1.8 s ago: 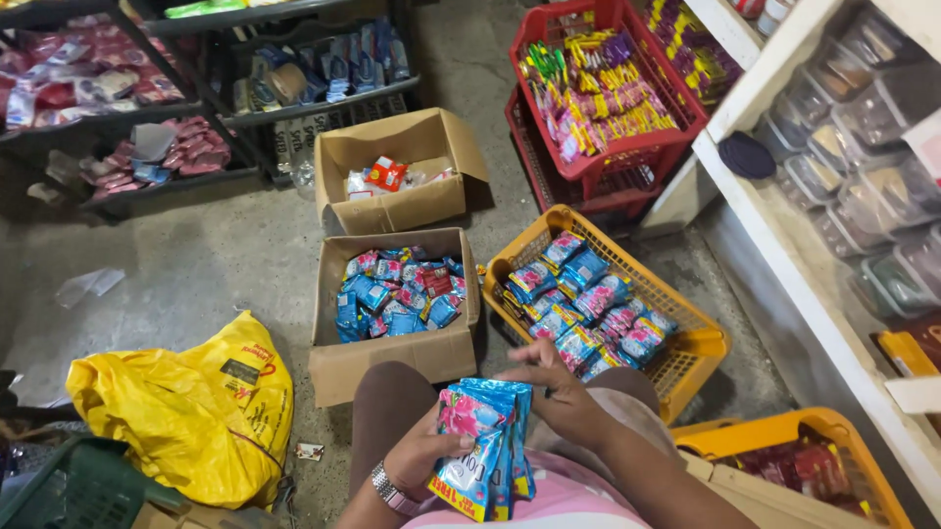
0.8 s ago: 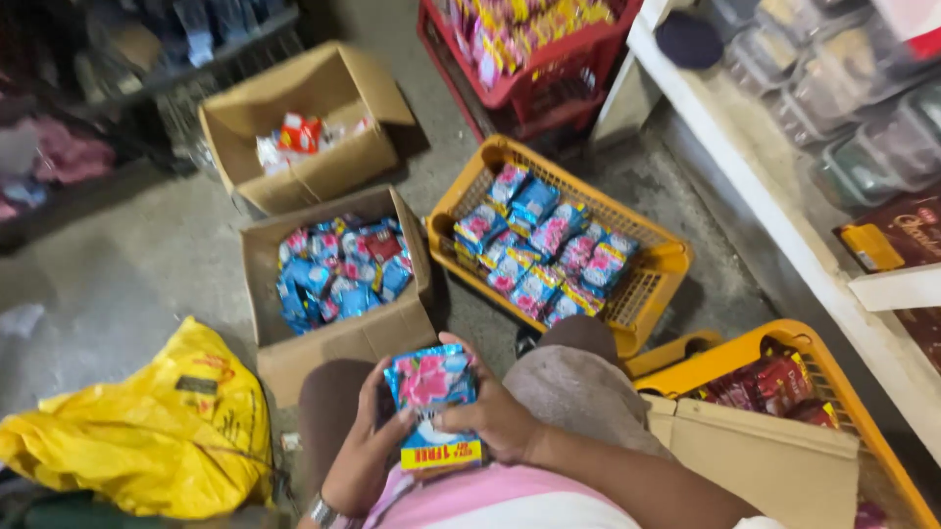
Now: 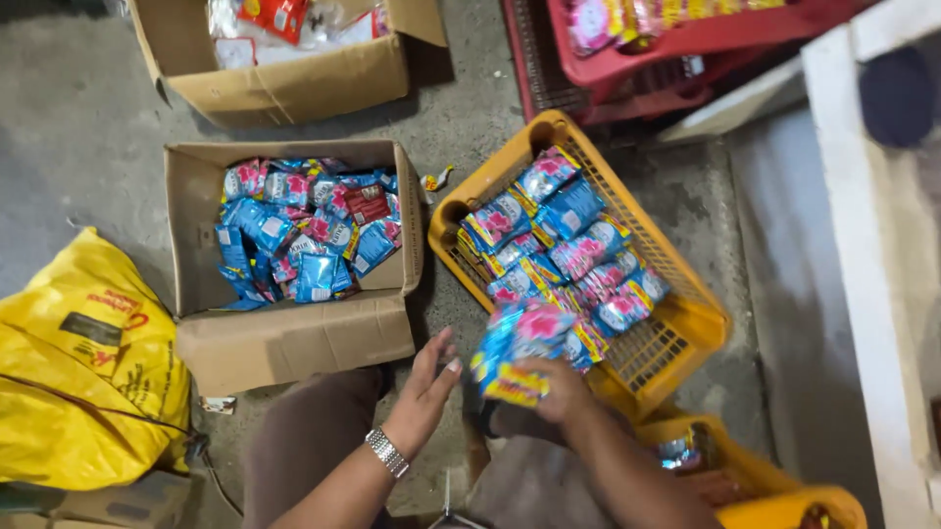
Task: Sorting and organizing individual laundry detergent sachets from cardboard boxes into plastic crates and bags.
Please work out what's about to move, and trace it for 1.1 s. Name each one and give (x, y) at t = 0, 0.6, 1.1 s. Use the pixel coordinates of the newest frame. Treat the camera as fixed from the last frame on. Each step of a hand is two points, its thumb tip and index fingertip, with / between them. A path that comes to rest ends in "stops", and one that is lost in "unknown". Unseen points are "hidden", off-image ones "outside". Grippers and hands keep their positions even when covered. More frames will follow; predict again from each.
folded bundle of blue Downy sachets: (522, 350) (547, 231) (532, 239)
left hand: (454, 368)/(449, 335) (474, 370)/(475, 354) (478, 378)/(478, 360)
right hand: (519, 366)/(508, 351) (530, 246)/(567, 236) (530, 242)/(547, 213)

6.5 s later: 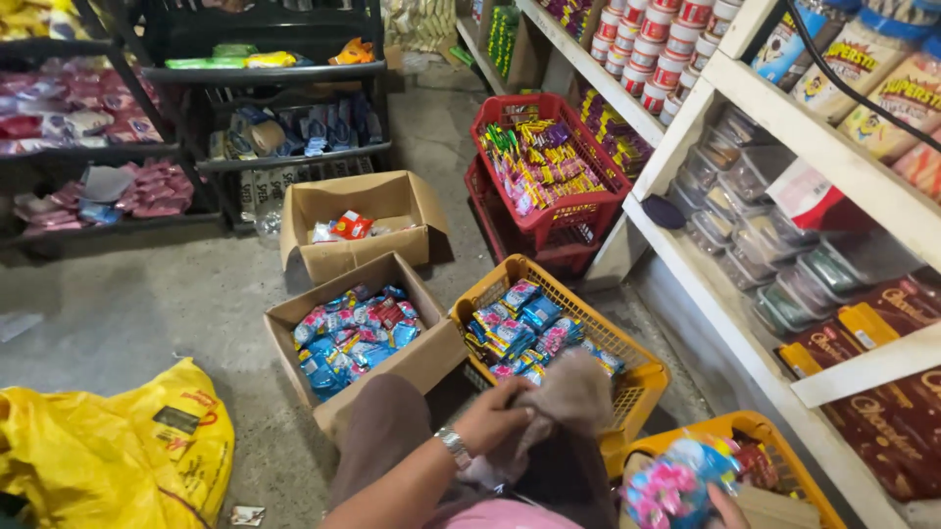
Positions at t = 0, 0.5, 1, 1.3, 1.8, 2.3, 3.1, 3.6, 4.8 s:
folded bundle of blue Downy sachets: (676, 485) (470, 454) (500, 397) (518, 416) (537, 442) (488, 442) (511, 342) (531, 367) (535, 375)
gray-brown cloth: (551, 411) (452, 381) (430, 377) (461, 389) (502, 420) (478, 392) (437, 398) (412, 393) (435, 386)
left hand: (532, 417)/(539, 394) (460, 398)/(452, 352) (413, 389)/(411, 350) (472, 427)/(453, 375) (498, 460)/(506, 409) (473, 435)/(467, 392) (422, 379)/(424, 372) (405, 382)/(401, 378) (440, 387)/(431, 381)
right hand: (742, 495)/(703, 477) (482, 391)/(448, 400) (535, 345)/(482, 348) (534, 373)/(522, 348) (525, 454)/(527, 425) (498, 414)/(479, 415) (505, 339)/(522, 336) (527, 359)/(556, 370) (501, 401)/(497, 384)

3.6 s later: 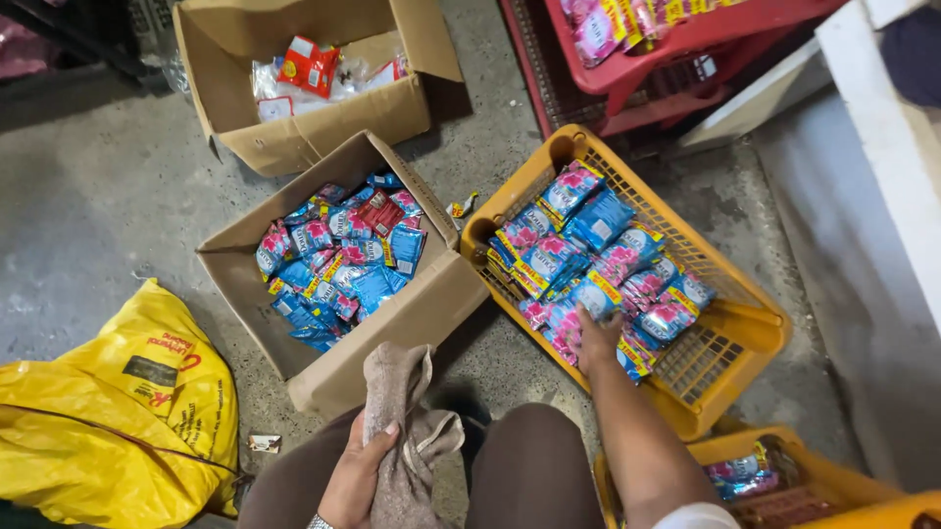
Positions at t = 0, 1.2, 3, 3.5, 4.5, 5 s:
long strip of blue Downy sachets: hidden hidden (368, 317) (389, 319) (291, 492) (529, 499)
gray-brown cloth: (404, 433) (441, 396) hidden hidden (381, 442) outside
cardboard box of blue sachets: (343, 270) (343, 270) (337, 284) (341, 291) stops
left hand: (391, 428)/(390, 397) (447, 407)/(437, 379) unknown
right hand: (578, 303)/(619, 308) (538, 348)/(535, 319) (421, 363)/(408, 339) (408, 327)/(418, 327) (427, 460)/(429, 461) unknown

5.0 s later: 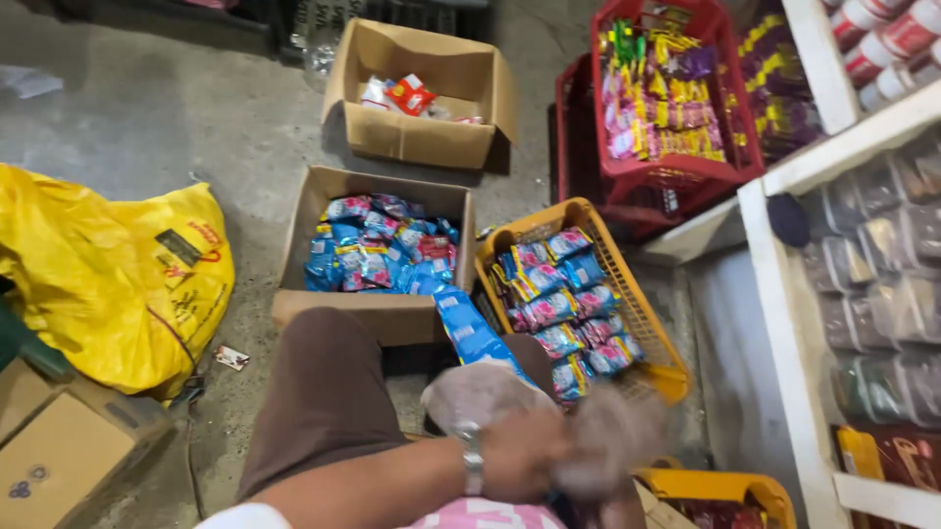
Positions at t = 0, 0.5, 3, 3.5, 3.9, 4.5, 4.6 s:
long strip of blue Downy sachets: (525, 372) (557, 454) (539, 509) (496, 433) (540, 432) (510, 365) (496, 380)
gray-brown cloth: (566, 419) (550, 402) (419, 341) (394, 335) (313, 382) (301, 492) (301, 492)
left hand: (543, 453)/(571, 429) (535, 435)/(576, 412) (415, 316)/(409, 294) (394, 313)/(384, 292) (302, 394)/(318, 330) (346, 419)/(369, 370) (357, 384)/(388, 336)

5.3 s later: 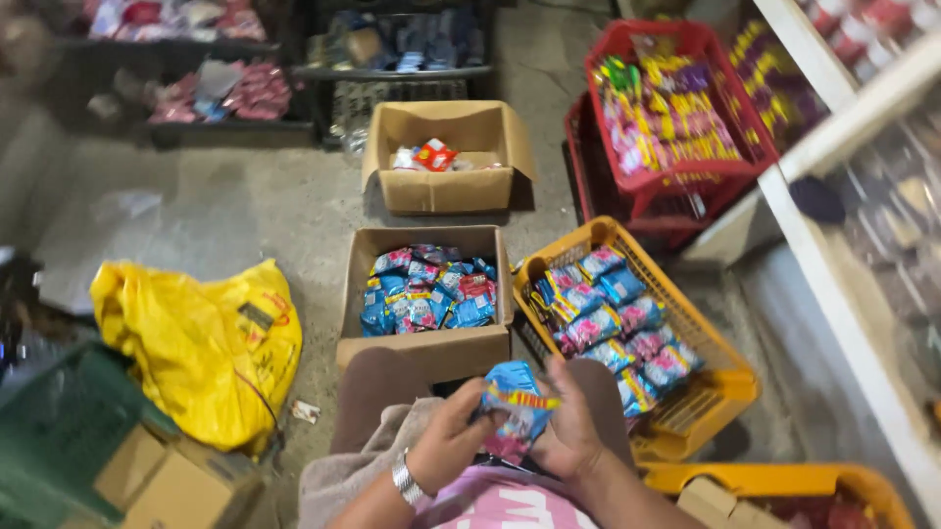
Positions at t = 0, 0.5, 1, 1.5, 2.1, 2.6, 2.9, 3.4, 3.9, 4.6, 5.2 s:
long strip of blue Downy sachets: (515, 407) (537, 377) (509, 364) (488, 365) (488, 357) (384, 330) (385, 351) (456, 365) (507, 358) (531, 363) (516, 397)
left hand: (500, 417)/(502, 404) (491, 431)/(497, 421) (487, 381)/(493, 372) (476, 370)/(483, 358) (473, 371)/(478, 344) (342, 338)/(333, 305) (268, 326)/(261, 315) (317, 335)/(312, 304) (383, 327)/(379, 301) (502, 401)/(506, 368) (475, 401)/(499, 380)
right hand: (547, 366)/(503, 373) (565, 351)/(526, 345) (529, 360)/(490, 357) (487, 381)/(475, 368) (515, 365)/(498, 325) (505, 425)/(505, 386) (533, 417)/(533, 403) (641, 402)/(651, 407) (692, 416)/(684, 420) (562, 362)/(560, 364) (554, 396)/(560, 392)

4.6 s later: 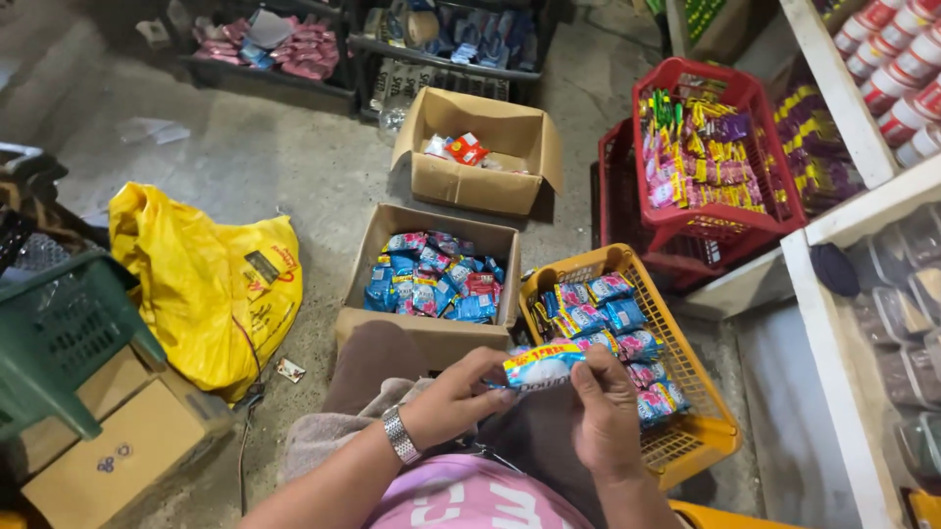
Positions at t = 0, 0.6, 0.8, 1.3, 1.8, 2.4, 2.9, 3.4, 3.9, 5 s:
long strip of blue Downy sachets: (543, 367) (522, 397) (518, 398) (538, 375) (528, 367) (523, 352) (527, 344) (529, 399) (489, 345) (543, 409)
left hand: (506, 397)/(516, 368) (481, 392)/(510, 377) (484, 384)/(505, 371) (496, 380)/(512, 364) (508, 369)/(510, 346) (507, 342)/(514, 316) (504, 359)/(515, 341) (490, 360)/(510, 335) (468, 334)/(482, 314) (500, 385)/(511, 375)
right hand: (575, 372)/(573, 374) (558, 404)/(565, 402) (542, 396)/(533, 383) (548, 381)/(555, 373) (554, 360)/(551, 353) (529, 376)/(523, 362) (531, 371)/(526, 345) (554, 376)/(555, 380) (573, 339)/(566, 322) (616, 413)/(566, 338)

